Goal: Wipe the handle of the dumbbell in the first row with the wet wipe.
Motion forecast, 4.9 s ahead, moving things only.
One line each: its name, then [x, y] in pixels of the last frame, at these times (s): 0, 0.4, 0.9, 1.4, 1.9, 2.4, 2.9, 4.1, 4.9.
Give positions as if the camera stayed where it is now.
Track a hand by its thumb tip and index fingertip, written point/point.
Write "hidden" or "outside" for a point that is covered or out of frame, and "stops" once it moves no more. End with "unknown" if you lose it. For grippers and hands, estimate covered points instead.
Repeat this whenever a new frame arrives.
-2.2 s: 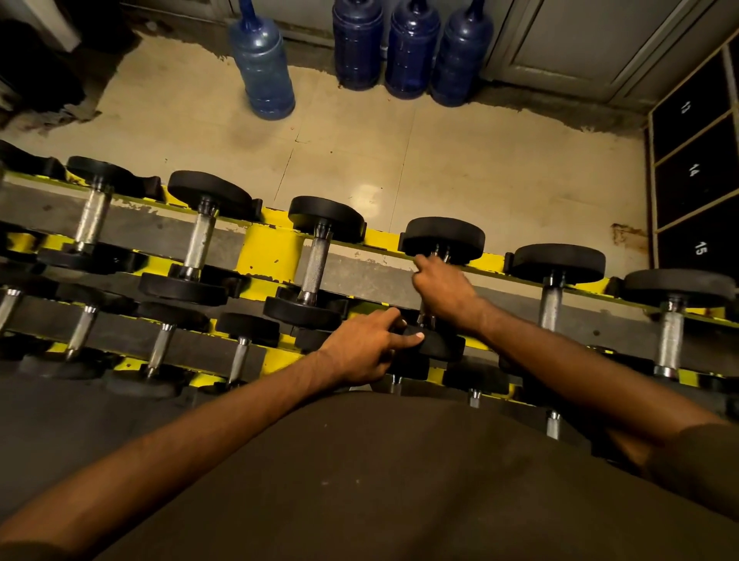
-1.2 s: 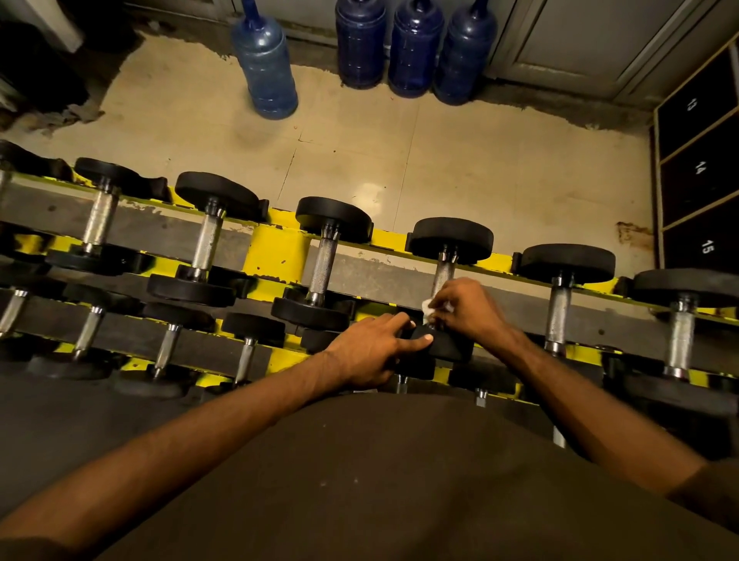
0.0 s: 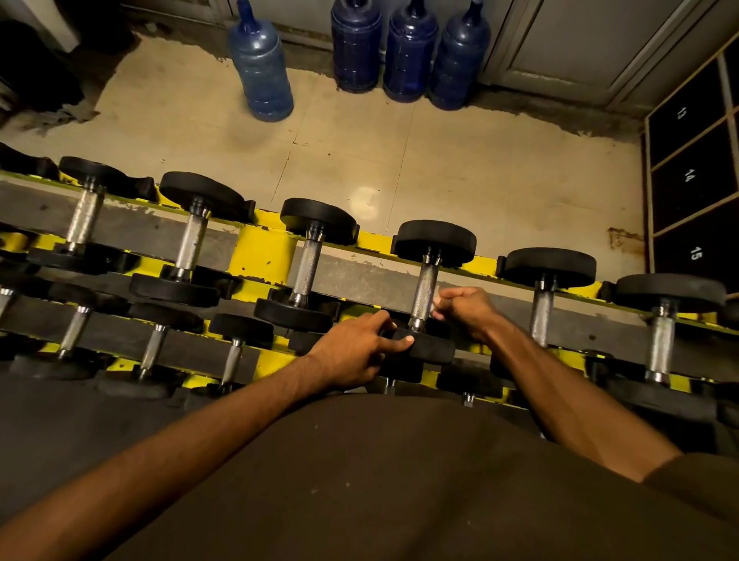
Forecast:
small white wet wipe: [438, 303] [441, 287] [417, 266] [417, 266] [417, 266] [417, 266] [416, 282] [472, 330] [597, 431]
left hand: [389, 359]/[417, 329] [390, 359]/[419, 329] [392, 360]/[420, 329] [385, 360]/[416, 332] [386, 358]/[417, 329] [388, 358]/[417, 328] [387, 359]/[418, 328] [468, 347]/[470, 317] [585, 429]/[581, 422]
right hand: [438, 306]/[433, 300] [440, 282]/[436, 274] [424, 280]/[419, 266] [451, 271]/[444, 266] [443, 274]/[443, 267] [425, 276]/[417, 255] [422, 293]/[416, 280] [479, 331]/[478, 318] [595, 449]/[596, 421]

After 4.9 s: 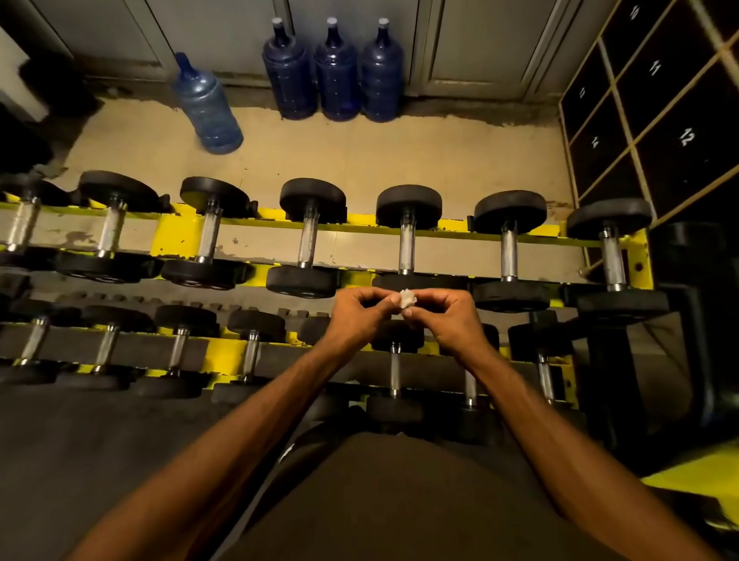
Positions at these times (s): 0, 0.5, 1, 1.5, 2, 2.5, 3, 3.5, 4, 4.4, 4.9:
small white wet wipe: [406, 300] [419, 264] [404, 269] [410, 268] [416, 266] [419, 271] [415, 265] [411, 237] [400, 261] hidden hidden
left hand: [395, 299]/[398, 297] [397, 307]/[405, 277] [386, 318]/[395, 285] [391, 309]/[403, 278] [389, 301]/[401, 274] [392, 298]/[403, 272] [395, 300]/[405, 276] [394, 298]/[405, 277] [390, 305]/[403, 279] stops
right hand: [405, 313]/[404, 292] [425, 265]/[425, 263] [406, 271]/[407, 269] [390, 264]/[391, 260] [420, 270]/[421, 268] [418, 272]/[409, 272] [414, 265]/[413, 257] [410, 238]/[412, 232] [403, 263]/[399, 259] [396, 269]/[394, 266] [395, 246]/[394, 241]

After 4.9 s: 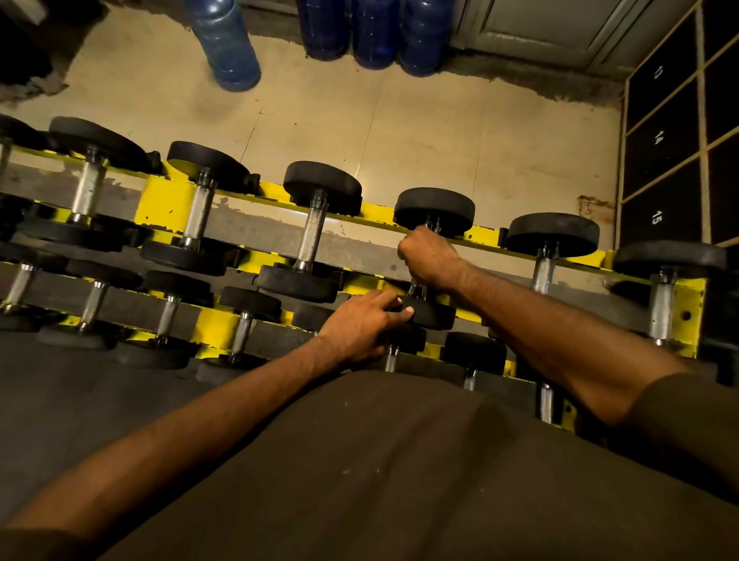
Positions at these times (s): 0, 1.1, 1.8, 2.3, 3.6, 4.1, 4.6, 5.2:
small white wet wipe: hidden [434, 255] [417, 271] hidden hidden [421, 235] [408, 274] [435, 249]
left hand: [388, 339]/[410, 304] [395, 325]/[411, 300] [393, 331]/[414, 302] [388, 336]/[410, 303] [395, 330]/[410, 306] [398, 329]/[412, 306] [392, 334]/[412, 301] [394, 329]/[411, 304]
right hand: [407, 261]/[407, 254] [435, 257]/[436, 249] [419, 269]/[419, 259] [411, 267]/[407, 248] [436, 242]/[429, 238] [424, 236]/[422, 227] [410, 274]/[409, 271] [436, 245]/[439, 242]

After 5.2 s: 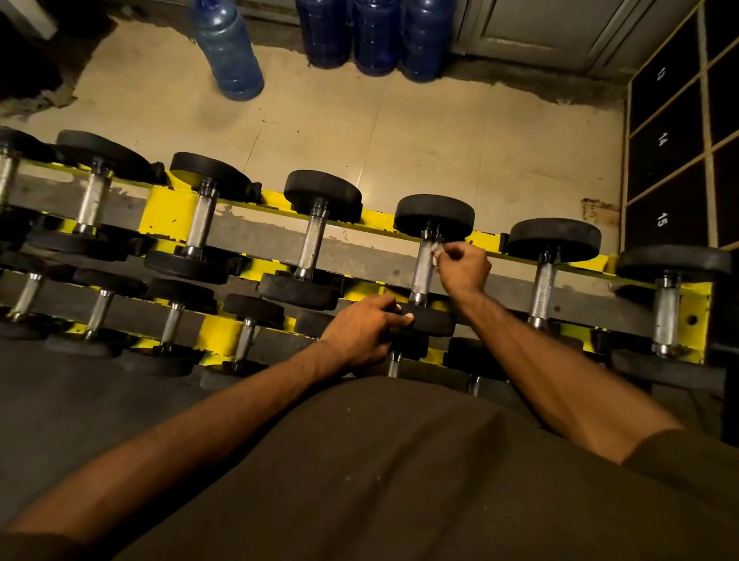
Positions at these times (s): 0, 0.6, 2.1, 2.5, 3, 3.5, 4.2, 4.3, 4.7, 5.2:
small white wet wipe: [436, 254] [437, 274] [435, 263] [424, 243] hidden hidden [420, 292] [413, 294] [420, 296] [428, 297]
right hand: [437, 250]/[441, 247] [438, 269]/[435, 268] [433, 269]/[437, 261] [426, 253]/[424, 242] [408, 263]/[411, 255] [405, 292]/[405, 288] [425, 295]/[423, 286] [420, 298]/[416, 291] [405, 292]/[406, 287] [432, 299]/[428, 298]

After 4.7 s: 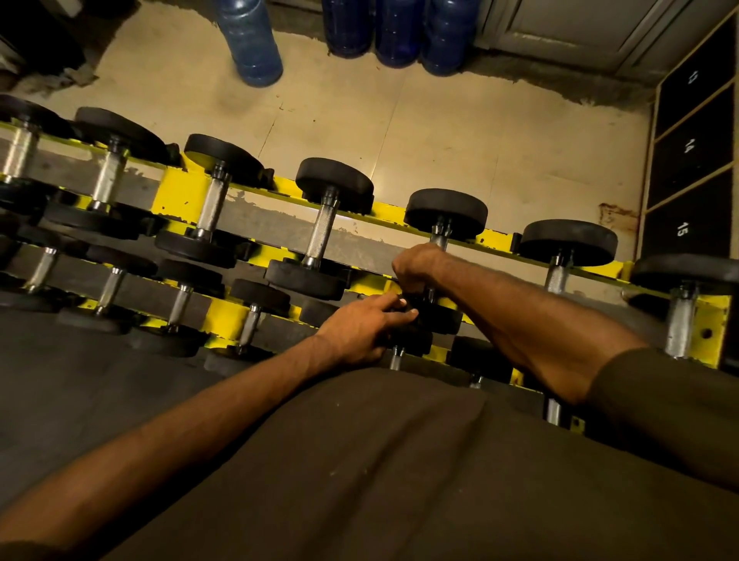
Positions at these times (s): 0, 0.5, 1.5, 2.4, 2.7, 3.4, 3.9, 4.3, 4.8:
small white wet wipe: [425, 290] [433, 292] [447, 262] [428, 235] [430, 239] [436, 249] [447, 262] [438, 281] [430, 277]
right hand: [410, 286]/[412, 282] [437, 294]/[433, 293] [449, 257]/[444, 251] [434, 239]/[430, 231] [410, 260]/[416, 253] [438, 253]/[444, 241] [451, 263]/[446, 251] [437, 279]/[439, 268] [416, 260]/[418, 251]

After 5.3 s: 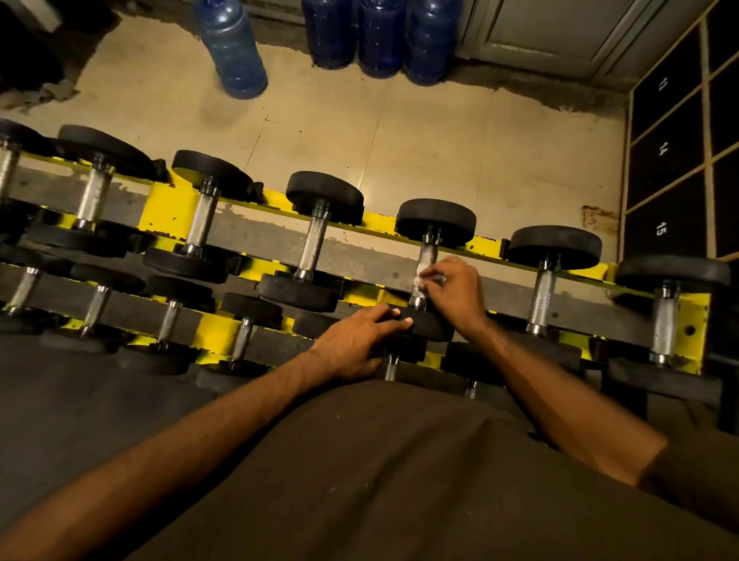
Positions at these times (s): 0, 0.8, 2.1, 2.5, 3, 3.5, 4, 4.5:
small white wet wipe: [419, 282] [456, 293] [556, 324] [529, 324] [549, 328] [556, 330] [538, 314] [555, 310]
left hand: [387, 352]/[412, 312] [453, 305]/[456, 283] [562, 359]/[547, 332] [549, 353]/[540, 336] [542, 353]/[539, 336] [547, 356]/[541, 337] [531, 386]/[539, 341] [525, 388]/[535, 350]
right hand: [422, 283]/[423, 273] [457, 297]/[459, 286] [558, 330]/[557, 318] [532, 320]/[526, 316] [550, 331]/[553, 327] [562, 333]/[556, 330] [546, 315]/[542, 308] [558, 312]/[559, 307]

